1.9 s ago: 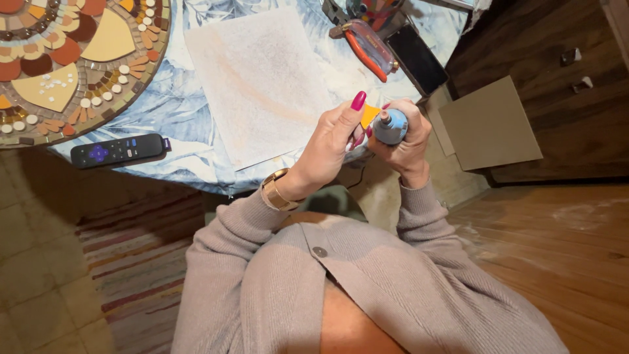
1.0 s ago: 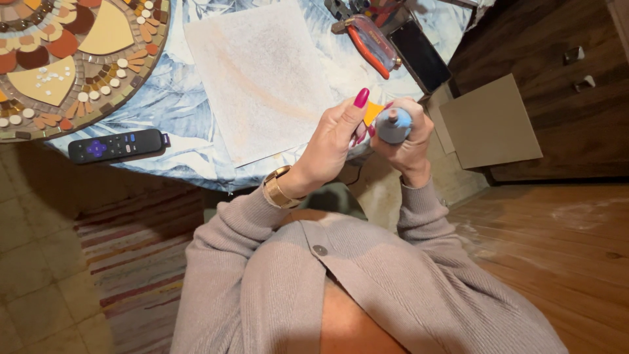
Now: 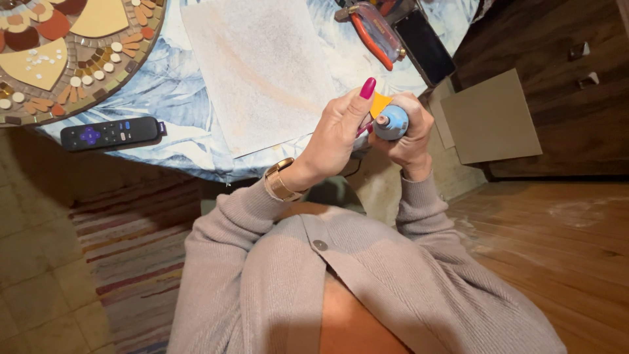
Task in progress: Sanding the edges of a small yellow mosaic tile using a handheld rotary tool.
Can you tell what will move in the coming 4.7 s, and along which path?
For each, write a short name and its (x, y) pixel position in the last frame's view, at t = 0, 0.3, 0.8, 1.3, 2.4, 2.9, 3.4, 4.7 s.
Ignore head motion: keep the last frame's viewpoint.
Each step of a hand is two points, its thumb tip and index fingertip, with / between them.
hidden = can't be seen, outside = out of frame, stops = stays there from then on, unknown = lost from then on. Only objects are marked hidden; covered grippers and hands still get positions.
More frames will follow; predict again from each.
small yellow mosaic tile: (379, 103) (378, 104) (377, 104) (377, 105) (379, 111) (378, 113) stops

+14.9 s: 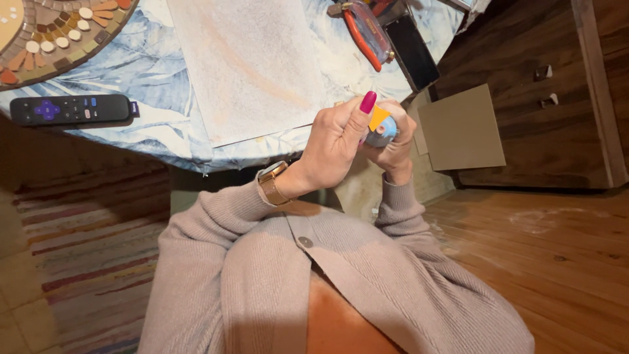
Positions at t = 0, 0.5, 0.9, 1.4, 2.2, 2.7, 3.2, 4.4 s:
small yellow mosaic tile: (377, 117) (378, 119) (377, 117) (376, 116) (372, 111) (369, 106) stops
left hand: (370, 98)/(366, 140) (371, 96)/(366, 142) (368, 98)/(366, 141) (368, 96)/(363, 141) (360, 92)/(349, 135) (356, 86)/(349, 132) stops
right hand: (347, 135)/(374, 110) (356, 128)/(379, 108) (351, 132)/(374, 112) (352, 129)/(375, 109) (356, 125)/(380, 107) (361, 124)/(383, 105) stops

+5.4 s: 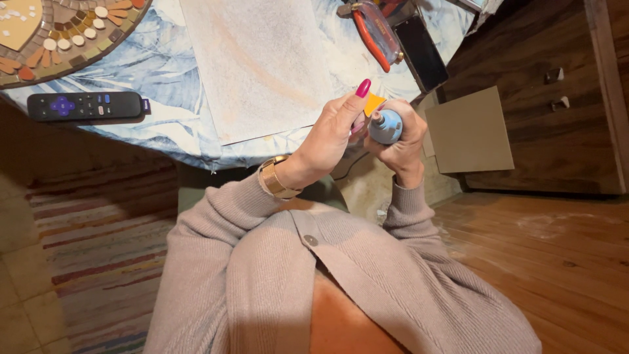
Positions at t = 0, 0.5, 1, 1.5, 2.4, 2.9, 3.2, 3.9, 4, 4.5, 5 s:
small yellow mosaic tile: (372, 103) (371, 103) (371, 103) (371, 105) (376, 108) (379, 111) stops
blue handheld rotary tool: (385, 126) (383, 128) (383, 127) (383, 127) (404, 119) (390, 125) (390, 126) (386, 128) stops
left hand: (363, 82)/(356, 126) (360, 85)/(357, 129) (360, 85)/(354, 128) (360, 86)/(357, 131) (366, 94)/(362, 131) (367, 97)/(364, 134) (366, 97)/(365, 138) stops
right hand: (364, 121)/(379, 109) (365, 127)/(378, 114) (362, 129)/(379, 113) (357, 128)/(378, 112) (377, 122)/(397, 103) (364, 127)/(386, 105) (366, 124)/(384, 107) (360, 128)/(380, 107) (359, 130)/(378, 110) (362, 134)/(379, 115) (358, 134)/(378, 116)

